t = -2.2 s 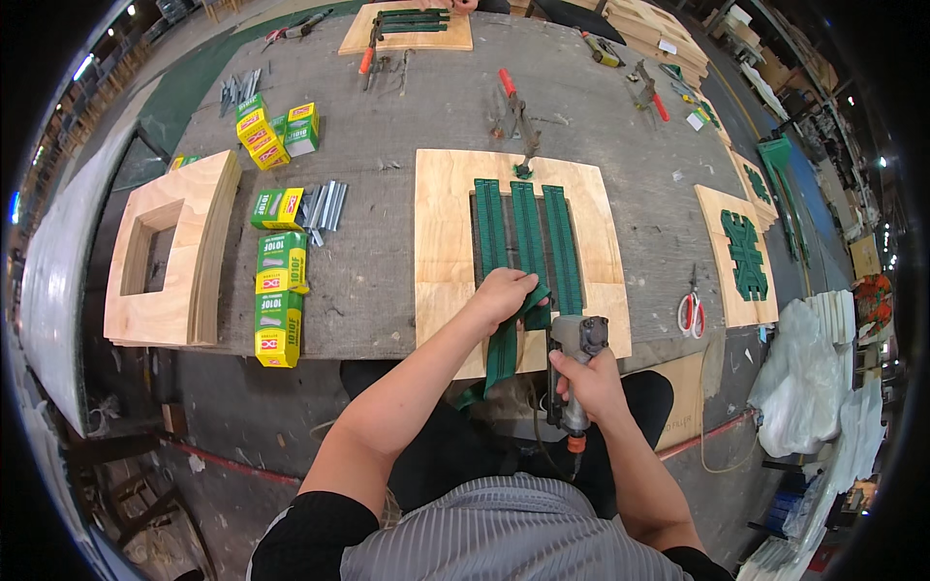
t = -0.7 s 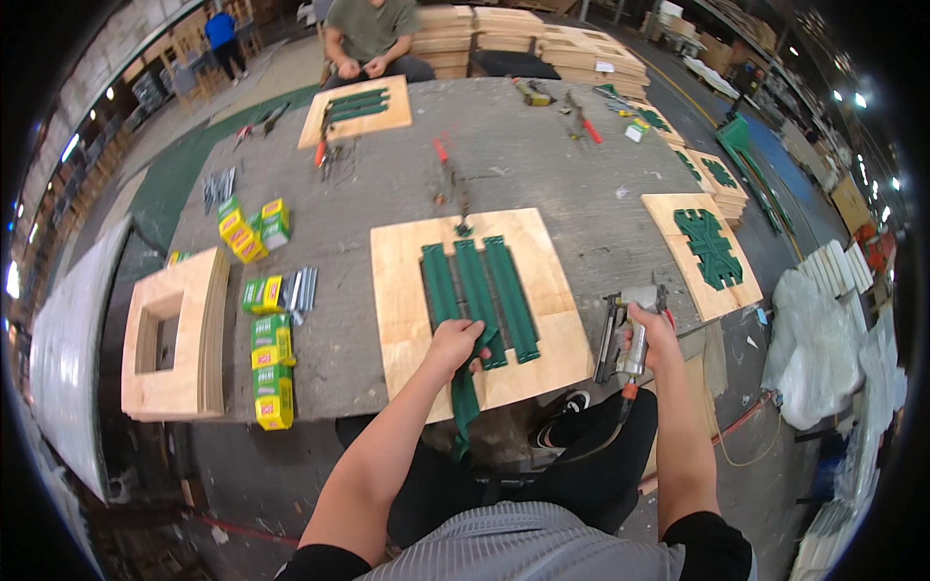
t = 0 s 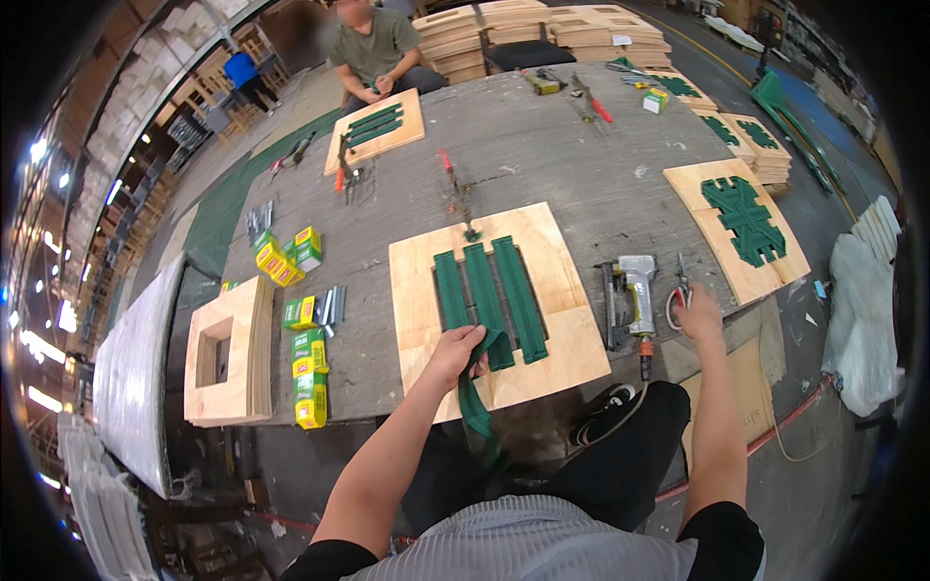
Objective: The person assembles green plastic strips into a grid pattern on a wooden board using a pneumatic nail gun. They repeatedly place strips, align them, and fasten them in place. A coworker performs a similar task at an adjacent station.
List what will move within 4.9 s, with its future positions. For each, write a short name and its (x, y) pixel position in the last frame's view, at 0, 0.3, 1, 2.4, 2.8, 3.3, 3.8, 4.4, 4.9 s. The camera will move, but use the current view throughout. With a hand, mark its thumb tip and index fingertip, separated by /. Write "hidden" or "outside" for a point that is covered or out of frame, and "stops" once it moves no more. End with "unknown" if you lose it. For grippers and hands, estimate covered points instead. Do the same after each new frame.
red-handled scissors: (680, 295) (707, 302) (554, 360) hidden hidden hidden hidden (694, 285) (694, 285)
long green webbing strap: (471, 392) (481, 395) (471, 398) (423, 374) (446, 394) (446, 394) (443, 395) (468, 402) (518, 442)
red-handled toggle clamp: (458, 193) (458, 193) (458, 193) (458, 193) (458, 193) (491, 182) (445, 165) stops
left hand: (481, 324)/(486, 340) (486, 328)/(490, 341) (481, 334)/(485, 345) (398, 310)/(398, 305) (446, 325)/(441, 315) (447, 329)/(443, 320) (438, 321)/(432, 306) (466, 390)/(469, 387) (502, 422)/(523, 422)
right hand: (674, 301)/(688, 281) (696, 316)/(705, 278) (556, 371)/(550, 348) (616, 215)/(620, 192) (464, 156)/(468, 146) (437, 134)/(445, 133) (544, 191)/(544, 184) (655, 283)/(669, 278) (585, 363)/(597, 349)

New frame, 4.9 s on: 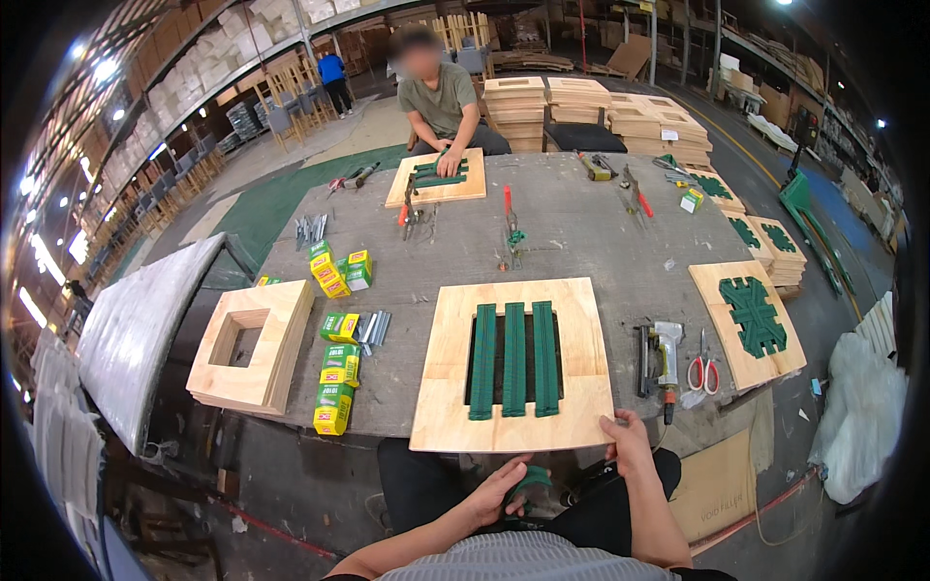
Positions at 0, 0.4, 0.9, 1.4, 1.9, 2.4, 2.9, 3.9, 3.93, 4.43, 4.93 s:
wooden frame board with green straps: (514, 362) (481, 379) (524, 368) (514, 365) (524, 363) stops
long green webbing strap: (529, 482) (485, 482) (440, 467) (456, 483) (455, 497) (439, 434) (435, 429) (436, 434) (435, 437) (440, 440) (482, 438)
red-handled toggle clamp: (510, 227) (510, 227) (510, 227) (510, 227) (510, 227) (510, 227) (533, 262) (513, 250) stops
left hand: (518, 461)/(536, 465) (481, 454)/(487, 457) (429, 435)/(450, 432) (455, 456)/(447, 436) (468, 475)/(459, 445) (437, 361)/(435, 353) (443, 375)/(439, 367) (442, 362)/(436, 361) (442, 361)/(436, 360) (424, 386)/(432, 391) (466, 381)/(471, 375)
right hand: (600, 421)/(611, 412) (578, 428)/(555, 428) (598, 397)/(583, 390) (552, 431)/(540, 445) (565, 440)/(560, 447) (523, 222)/(526, 211) (484, 189)/(497, 181) (589, 413)/(591, 398) (587, 411)/(591, 395) (590, 402)/(599, 384) (587, 400)/(589, 382)

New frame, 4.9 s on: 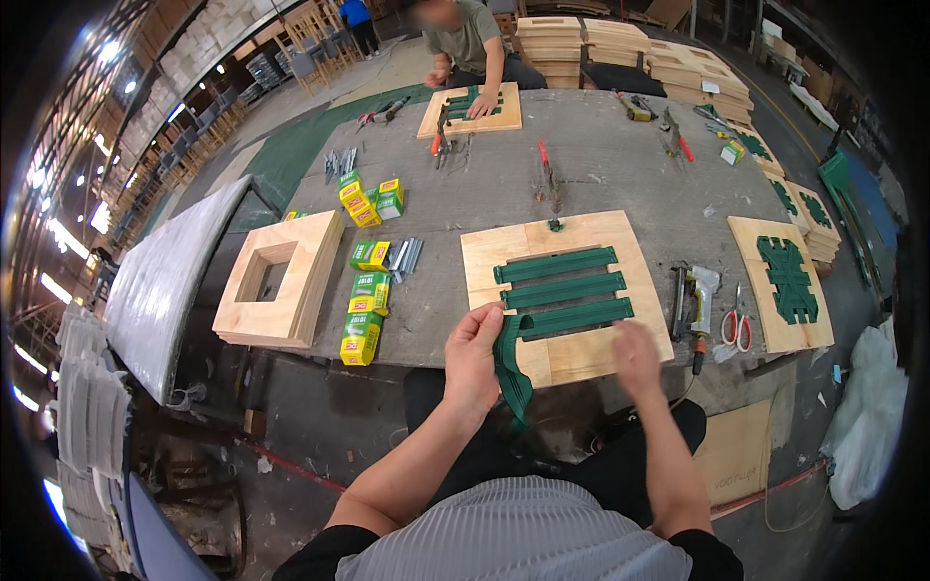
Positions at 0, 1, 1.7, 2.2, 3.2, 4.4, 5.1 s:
long green webbing strap: (510, 370) (543, 362) (533, 332) (525, 330) (532, 303) (523, 298) (539, 346)
left hand: (496, 309)/(501, 304) (537, 331)/(533, 324) (535, 311)/(531, 309) (533, 306)/(530, 307) (518, 277)/(511, 273) (500, 233)/(502, 237) (507, 243)/(508, 237)
right hand: (617, 339)/(620, 321) (560, 405)/(567, 383) (555, 307)/(528, 317) (549, 306)/(529, 319) (540, 342)/(537, 339) (530, 356)/(518, 364) (545, 421)/(548, 421)

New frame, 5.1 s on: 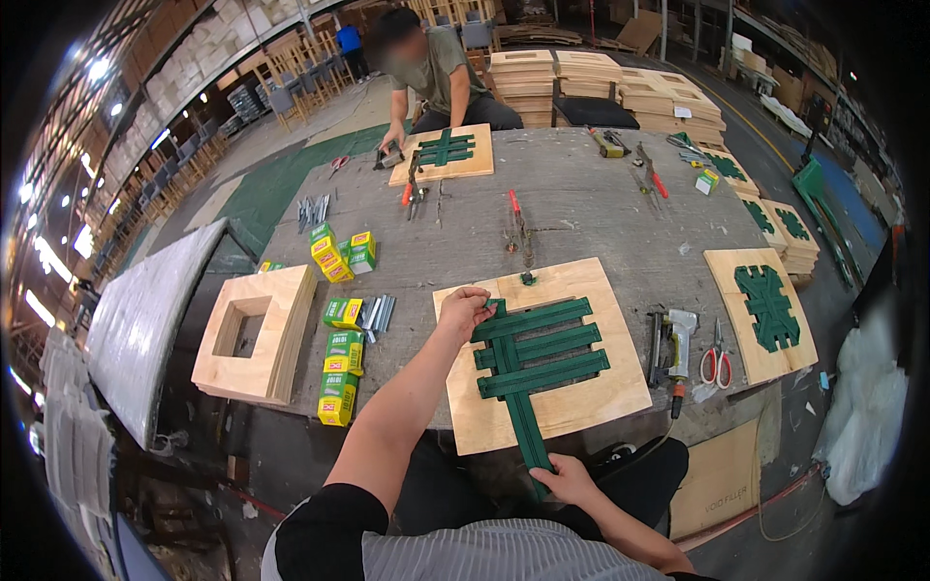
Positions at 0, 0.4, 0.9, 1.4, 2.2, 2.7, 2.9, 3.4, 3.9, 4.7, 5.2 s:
pneumatic staple gun: (674, 349) (674, 349) (674, 349) (674, 349) (674, 349) (674, 349) (674, 349) (674, 349) (674, 349) (676, 341) (570, 316)
long green webbing strap: (519, 399) (518, 401) (514, 379) (517, 375) (518, 378) (516, 378) (517, 378) (518, 377) (521, 377) hidden hidden
left hand: (483, 296)/(484, 290) (492, 307)/(494, 300) (484, 303)/(486, 304) (490, 308)/(491, 303) (473, 308)/(478, 301) (475, 330)/(477, 316) (489, 332)/(487, 312) (499, 332)/(493, 308) (505, 330)/(498, 306) unknown
right hand: (527, 472)/(531, 470) (529, 492)/(541, 494) (549, 443)/(551, 444) (502, 311)/(503, 303) (499, 306)/(500, 305) (495, 306)/(499, 303) (494, 305)/(499, 302) (496, 301)/(500, 299) (517, 287)/(520, 283) (686, 340)/(698, 330) (564, 290)/(569, 290)

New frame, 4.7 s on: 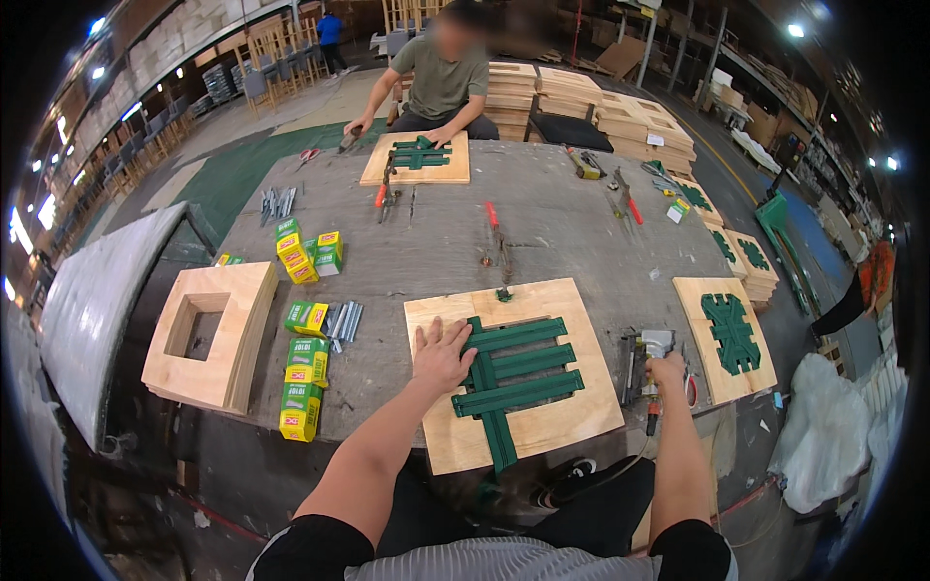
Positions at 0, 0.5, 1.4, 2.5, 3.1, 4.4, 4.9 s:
pneumatic staple gun: (648, 365) (548, 339) (487, 337) (479, 343) (497, 341) (647, 366) (647, 366)
long green webbing strap: hidden hidden (501, 398) (503, 401) (504, 397) (495, 410) (495, 419)
right hand: (658, 364)/(669, 355) (550, 312)/(553, 312) (477, 321)/(485, 324) (469, 326)/(478, 329) (480, 323)/(490, 324) (634, 401)/(631, 397) (550, 440)/(538, 447)

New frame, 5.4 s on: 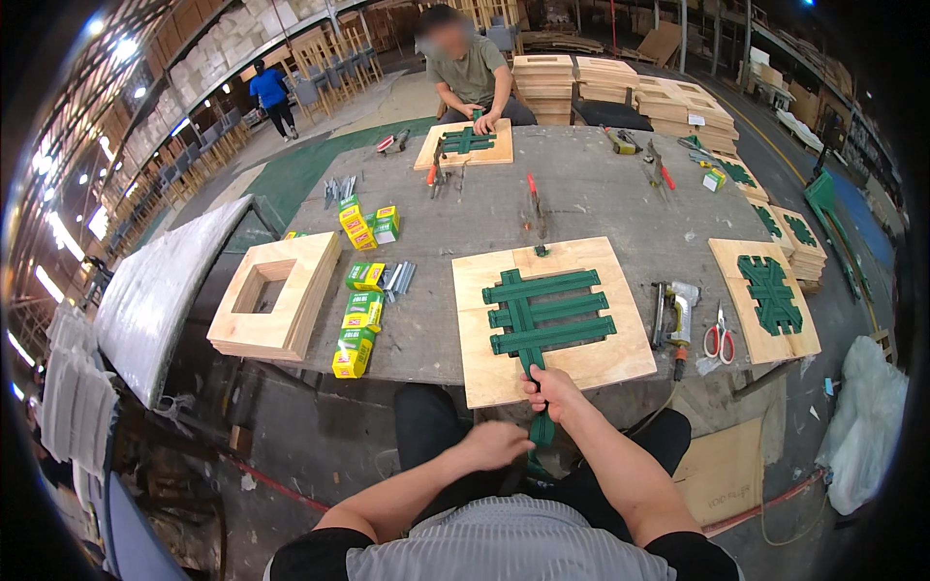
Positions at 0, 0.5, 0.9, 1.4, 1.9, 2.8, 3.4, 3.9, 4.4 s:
left hand: (532, 444)/(521, 443) (522, 404)/(543, 364) (521, 406)/(547, 377) (517, 409)/(546, 383) (514, 409)/(547, 386) (514, 417)/(546, 395) (540, 419)/(531, 414) (541, 409)/(541, 396) (539, 412)/(543, 392)
right hand: (530, 365)/(521, 378) (532, 394)/(525, 407) (535, 407)/(527, 421) (534, 417)/(527, 432) (535, 422)/(530, 436) (533, 423)/(530, 439) (531, 418)/(527, 419) (532, 420)/(532, 415) (679, 313)/(695, 320)

